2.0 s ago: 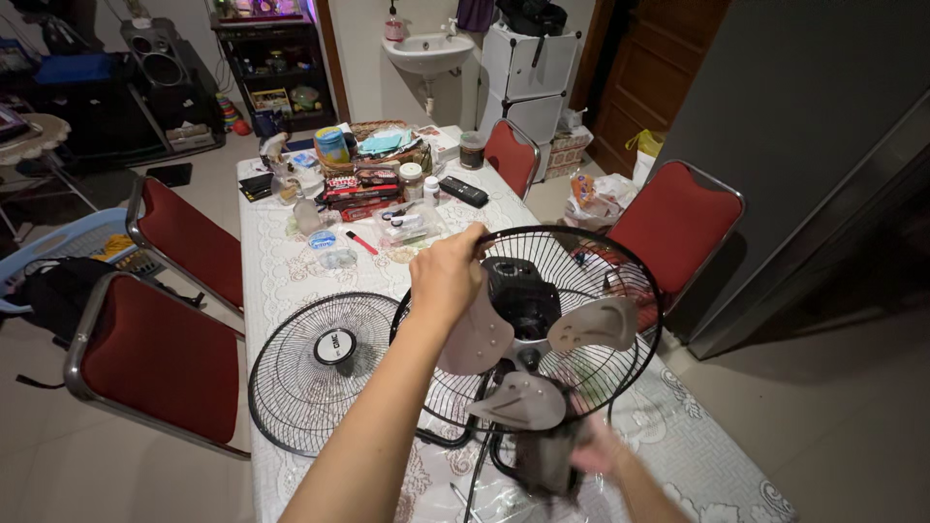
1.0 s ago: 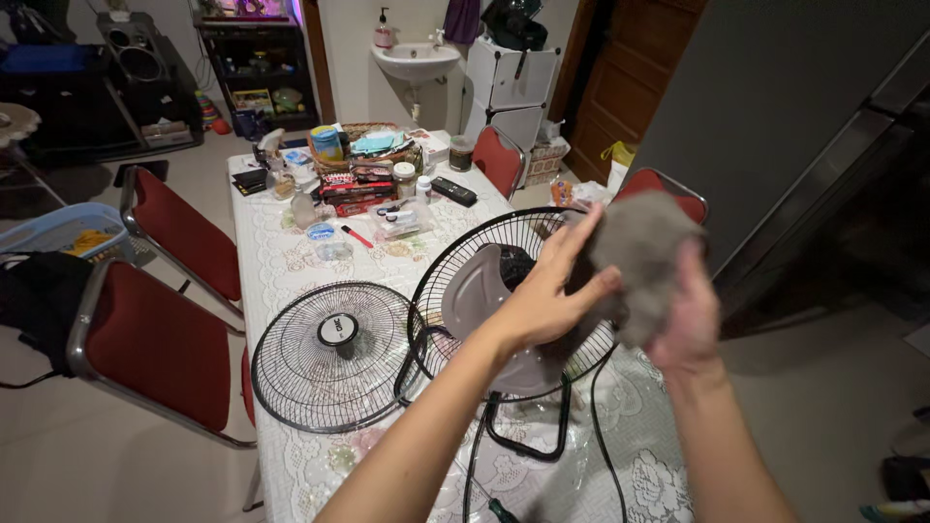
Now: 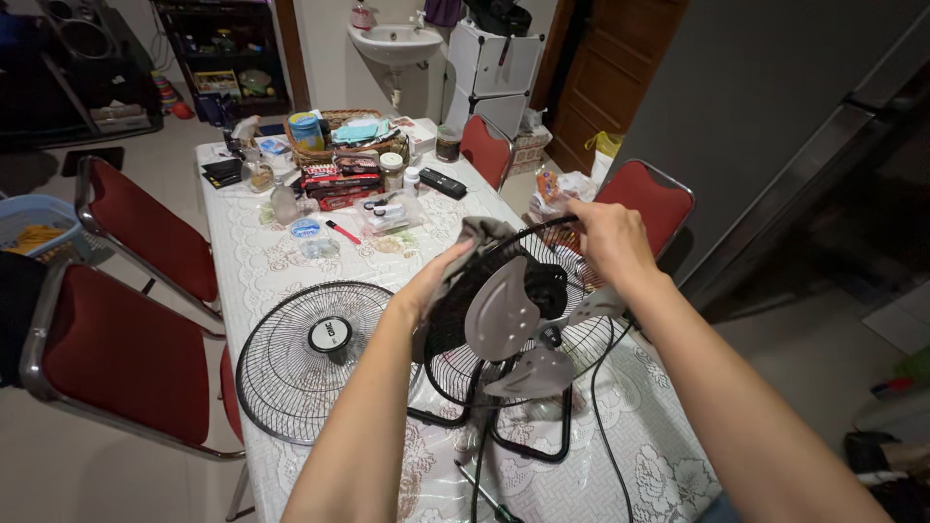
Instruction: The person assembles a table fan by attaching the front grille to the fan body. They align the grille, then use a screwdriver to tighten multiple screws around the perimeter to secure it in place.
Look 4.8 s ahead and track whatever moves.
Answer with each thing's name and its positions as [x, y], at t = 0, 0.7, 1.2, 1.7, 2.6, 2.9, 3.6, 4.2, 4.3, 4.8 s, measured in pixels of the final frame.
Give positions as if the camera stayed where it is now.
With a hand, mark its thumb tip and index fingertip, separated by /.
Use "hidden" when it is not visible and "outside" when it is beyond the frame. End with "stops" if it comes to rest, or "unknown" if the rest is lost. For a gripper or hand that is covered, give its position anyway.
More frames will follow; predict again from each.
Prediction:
gray cleaning cloth: [465, 269] [448, 260] [462, 408] [459, 398] [425, 379] [421, 308] [615, 226] [562, 234] [567, 233] [638, 244]
black table fan body with blades: [538, 320] [532, 321] [535, 324] [536, 325] [547, 328] [549, 330] [560, 352] [554, 328] [550, 327] [545, 326]
left hand: [465, 240]/[481, 245] [432, 257]/[460, 265] [430, 336]/[469, 355] [427, 357]/[466, 357] [388, 371]/[419, 365] [409, 277]/[426, 276] [643, 183]/[629, 232] [509, 237]/[509, 221] [497, 237]/[507, 223] [503, 244]/[517, 229]
right hand: [585, 231]/[569, 210] [581, 220]/[563, 199] [581, 226]/[560, 204] [582, 221]/[567, 206] [571, 216]/[574, 210] [571, 217]/[576, 208] [620, 259]/[633, 193] [592, 243]/[558, 194] [595, 246]/[564, 202] [643, 272]/[651, 236]

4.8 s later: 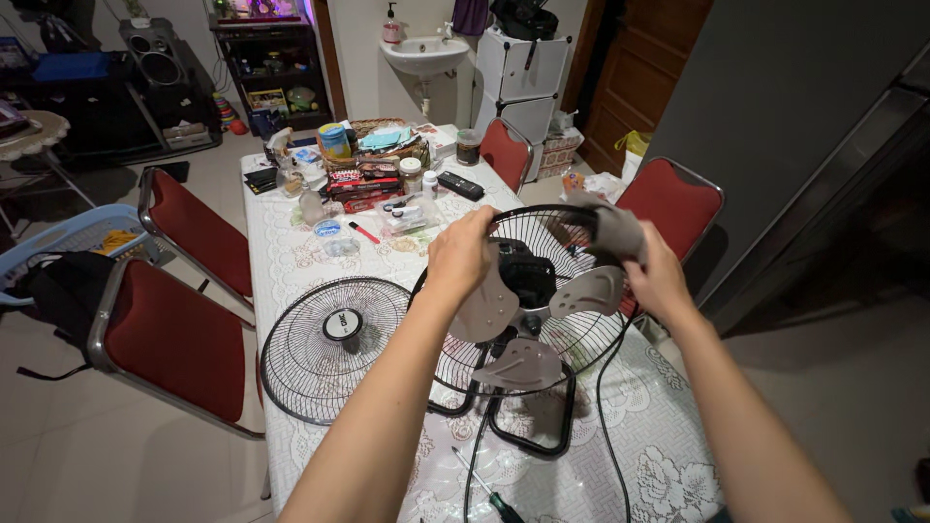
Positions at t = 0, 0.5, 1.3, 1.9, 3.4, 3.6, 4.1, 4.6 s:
gray cleaning cloth: [616, 232] [616, 336] [588, 449] [572, 468] stops
round wire front grille with logo: [343, 341] [343, 341] [343, 341] [343, 341] [306, 321] [281, 287] [307, 210] [522, 273]
left hand: [481, 233]/[494, 219] [482, 231]/[491, 219] [470, 245]/[466, 216] [370, 364]/[384, 364] [279, 405]/[275, 403] [258, 387]/[252, 390] [246, 328]/[247, 334] [356, 316]/[373, 301]
right hand: [627, 261]/[634, 225] [595, 346]/[602, 348] [586, 460]/[597, 438] [460, 396]/[458, 385] [459, 376]/[461, 376] [453, 359]/[452, 359] [519, 253]/[514, 215] [626, 328]/[695, 274]

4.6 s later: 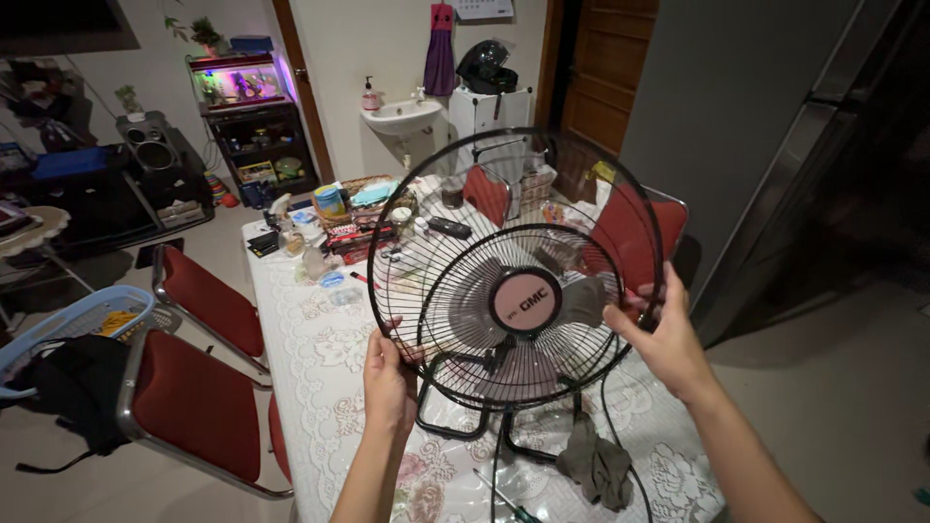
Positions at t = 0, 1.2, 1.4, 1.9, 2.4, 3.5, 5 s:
round wire front grille with logo: [520, 283] [536, 326] stops
left hand: [384, 336]/[397, 322] [424, 315]/[423, 298] [424, 316]/[422, 299] [427, 311]/[426, 284] [430, 312]/[431, 283] [494, 307]/[438, 276] [493, 235]/[488, 232]
right hand: [610, 311]/[660, 263] [584, 371]/[589, 366] [583, 372]/[591, 365] [578, 371]/[596, 363] [575, 375]/[590, 367] [573, 377]/[581, 371] [573, 373]/[593, 370]

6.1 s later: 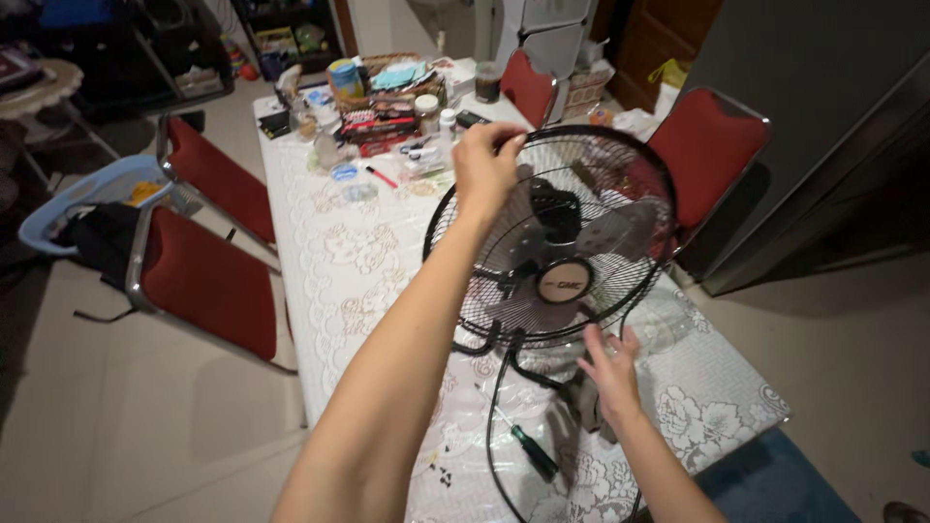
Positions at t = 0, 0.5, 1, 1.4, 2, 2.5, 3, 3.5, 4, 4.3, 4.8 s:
left hand: [521, 137]/[518, 130] [521, 133]/[519, 127] [529, 131]/[529, 126] [526, 131]/[529, 122] [524, 131]/[528, 121] [525, 130]/[523, 123] [525, 128]/[521, 130] [534, 143]/[521, 126] [552, 235]/[523, 114] [555, 235]/[528, 116] [549, 221]/[512, 112]
right hand: [597, 334]/[624, 331] [446, 458]/[446, 443] [451, 443]/[454, 442] [551, 328]/[549, 324] [589, 330]/[569, 325] [610, 331]/[599, 335] [612, 332]/[599, 328] [606, 327]/[597, 327] [601, 328]/[594, 329] [600, 326]/[593, 326] [597, 322]/[590, 321]

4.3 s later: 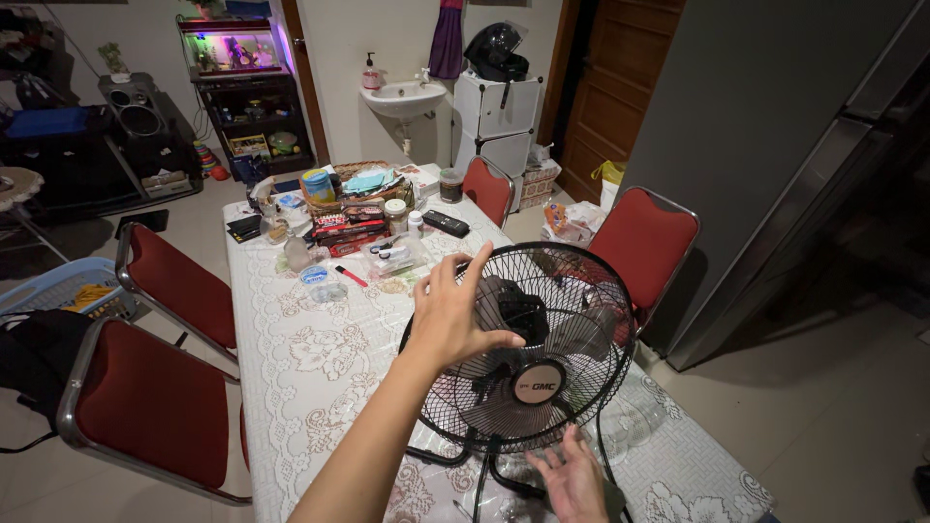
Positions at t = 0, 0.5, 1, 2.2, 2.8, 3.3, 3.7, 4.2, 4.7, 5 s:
left hand: [519, 351]/[484, 245] [511, 337]/[470, 242] [514, 343]/[471, 253] [509, 337]/[454, 264] [512, 338]/[455, 263] [511, 337]/[453, 262] [513, 337]/[456, 262] [515, 337]/[457, 262] [508, 334]/[458, 260] [506, 335]/[458, 260]
right hand: [574, 429]/[567, 426] [571, 426]/[564, 423] [572, 431]/[566, 426] [573, 429]/[567, 423] [516, 264]/[523, 257] [495, 260]/[503, 250] [492, 260]/[504, 251] [494, 254]/[506, 255] [497, 249]/[509, 249] [502, 250]/[512, 252]

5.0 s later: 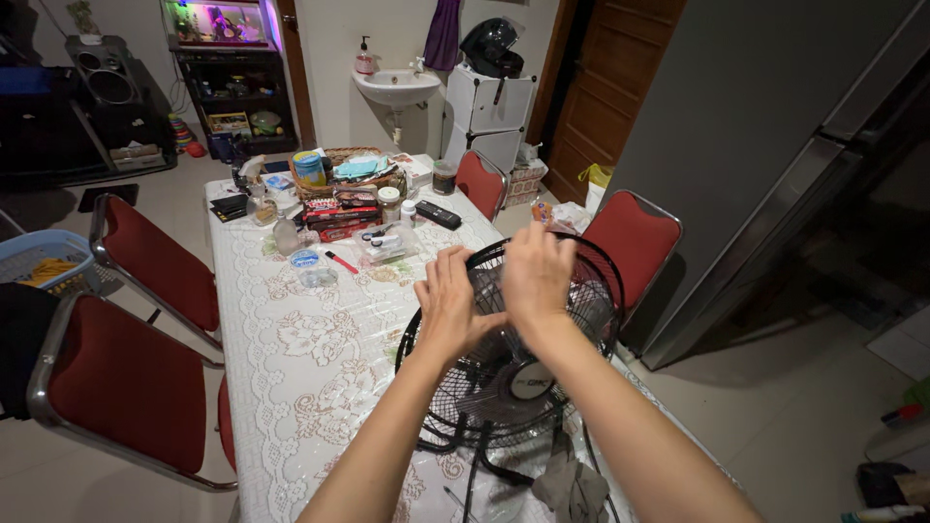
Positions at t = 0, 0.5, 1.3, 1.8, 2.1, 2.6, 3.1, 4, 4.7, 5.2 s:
round wire front grille with logo: [523, 357] [527, 362] [526, 363] [524, 364] [520, 369] [514, 371] [533, 383] [530, 358] stops
left hand: [512, 329]/[469, 253] [524, 330]/[471, 256] [526, 331]/[469, 250] [524, 336]/[478, 260] [509, 277]/[502, 266] [508, 279]/[500, 275] [520, 294]/[502, 294] [503, 255]/[476, 258] [500, 248]/[474, 255] [507, 250]/[488, 253]
right hand: [512, 245]/[521, 248] [514, 251]/[533, 249] [518, 257]/[527, 257] [524, 257]/[531, 254] [512, 262]/[522, 258] [526, 278]/[525, 271] [548, 290]/[545, 290] [524, 248]/[533, 240] [518, 244]/[527, 236] [527, 241]/[535, 232]

